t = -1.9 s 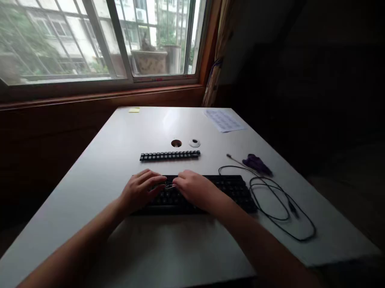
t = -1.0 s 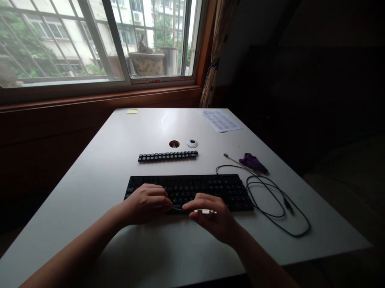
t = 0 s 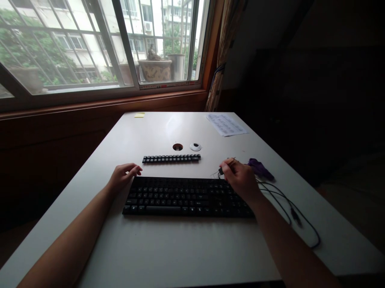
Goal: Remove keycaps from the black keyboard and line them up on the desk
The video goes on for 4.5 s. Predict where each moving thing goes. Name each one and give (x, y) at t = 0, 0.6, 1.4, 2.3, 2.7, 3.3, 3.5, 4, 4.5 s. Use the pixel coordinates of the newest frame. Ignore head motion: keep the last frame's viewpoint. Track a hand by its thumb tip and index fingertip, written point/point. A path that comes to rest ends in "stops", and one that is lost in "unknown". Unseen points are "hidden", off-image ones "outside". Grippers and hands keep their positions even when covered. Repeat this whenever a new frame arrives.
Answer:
wire keycap puller: (223, 170) (218, 180) (220, 177) (206, 177) (204, 179) (213, 180) (222, 177) (207, 193) (207, 193)
black keycap: hidden hidden (210, 185) (188, 180) (186, 181) (179, 175) (184, 179) (191, 187) (190, 190)
left hand: (139, 168)/(141, 172) (144, 180)/(145, 181) (145, 179)/(143, 183) (193, 189)/(188, 178) (190, 186)/(188, 181) (182, 179)/(180, 174) (184, 184)/(186, 177) (189, 191)/(187, 186) (190, 193)/(188, 189)
right hand: (223, 165)/(221, 169) (212, 178)/(215, 184) (219, 170)/(220, 177) (212, 172)/(208, 175) (209, 174)/(205, 177) (219, 170)/(214, 176) (223, 175)/(217, 177) (198, 191)/(193, 185) (197, 194)/(191, 188)

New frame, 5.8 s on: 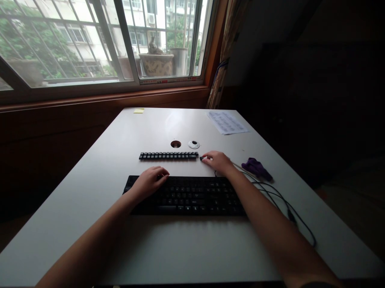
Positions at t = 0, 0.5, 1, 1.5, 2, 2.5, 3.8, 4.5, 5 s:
wire keycap puller: (211, 160) (210, 162) (208, 162) (207, 162) (208, 162) (208, 162) (220, 153) (224, 173) (222, 174)
right hand: (203, 159)/(202, 158) (206, 161)/(201, 159) (204, 161)/(199, 157) (204, 162)/(198, 157) (204, 162)/(198, 156) (204, 163)/(198, 156) (213, 148)/(207, 147) (211, 170)/(220, 181) (201, 178)/(208, 185)

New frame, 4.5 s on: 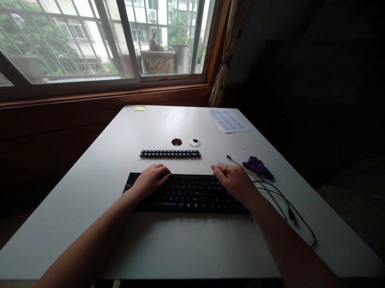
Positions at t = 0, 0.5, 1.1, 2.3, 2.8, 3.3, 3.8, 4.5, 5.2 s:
wire keycap puller: (225, 171) (224, 172) (222, 173) (224, 175) (219, 176) (203, 182) (201, 185) (202, 183) (209, 177)
black keycap: hidden hidden hidden (214, 181) (207, 181) (192, 189) (188, 192) (186, 190) (185, 179)
left hand: (169, 175)/(170, 176) (169, 175)/(170, 176) (169, 175)/(170, 176) (169, 175)/(170, 176) (171, 175)/(173, 174) (184, 193)/(193, 190) (186, 196)/(189, 194) (183, 194)/(186, 193) (181, 185)/(187, 180)
right hand: (212, 168)/(221, 179) (202, 176)/(209, 182) (215, 166)/(216, 178) (220, 165)/(219, 176) (216, 165)/(215, 177) (198, 172)/(198, 186) (197, 174)/(197, 188) (201, 170)/(197, 182) (216, 167)/(206, 178)

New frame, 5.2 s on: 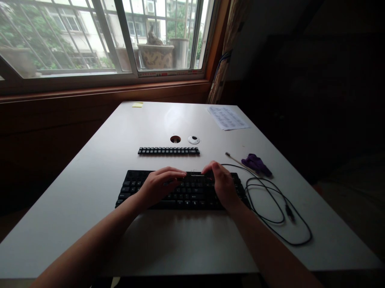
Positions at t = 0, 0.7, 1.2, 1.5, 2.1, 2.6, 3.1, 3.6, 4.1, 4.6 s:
wire keycap puller: (208, 174) (202, 188) (207, 182) (219, 151) (213, 150) stops
black keycap: (184, 176) (183, 181) (187, 175) (207, 153) (202, 152) stops
left hand: (179, 182)/(186, 177) (179, 184)/(181, 166) (180, 183)/(185, 169) (178, 182)/(182, 176) (178, 183)/(182, 180) stops
right hand: (215, 164)/(205, 175) (189, 185)/(186, 178) (193, 180)/(190, 175) (210, 154)/(210, 152) (205, 152)/(204, 151) stops

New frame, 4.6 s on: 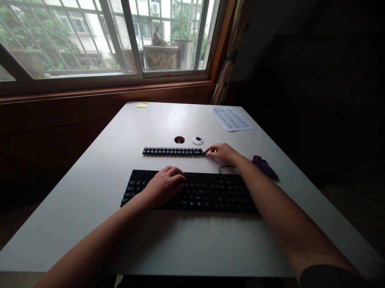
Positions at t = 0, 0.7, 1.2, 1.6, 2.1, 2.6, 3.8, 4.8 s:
wire keycap puller: (215, 151) (221, 145) (239, 163) (234, 177) (232, 171) (230, 170) (199, 176) (208, 174)
black keycap: hidden hidden hidden hidden hidden (217, 180) (181, 177) (185, 177)
right hand: (207, 155)/(206, 152) (213, 144)/(214, 151) (239, 149)/(234, 162) (222, 172)/(226, 181) (225, 165)/(226, 174) (225, 162)/(226, 171) (201, 170)/(198, 175) (212, 163)/(203, 170)

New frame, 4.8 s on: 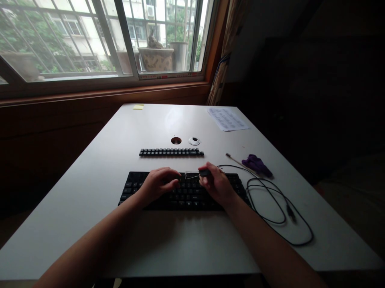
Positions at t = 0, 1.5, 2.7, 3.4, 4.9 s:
wire keycap puller: (204, 174) (196, 176) (196, 176) (196, 177) (200, 187)
right hand: (208, 162)/(199, 170) (202, 168)/(194, 177) (200, 170)/(191, 177) (199, 172)/(190, 178) (188, 184)/(185, 178)

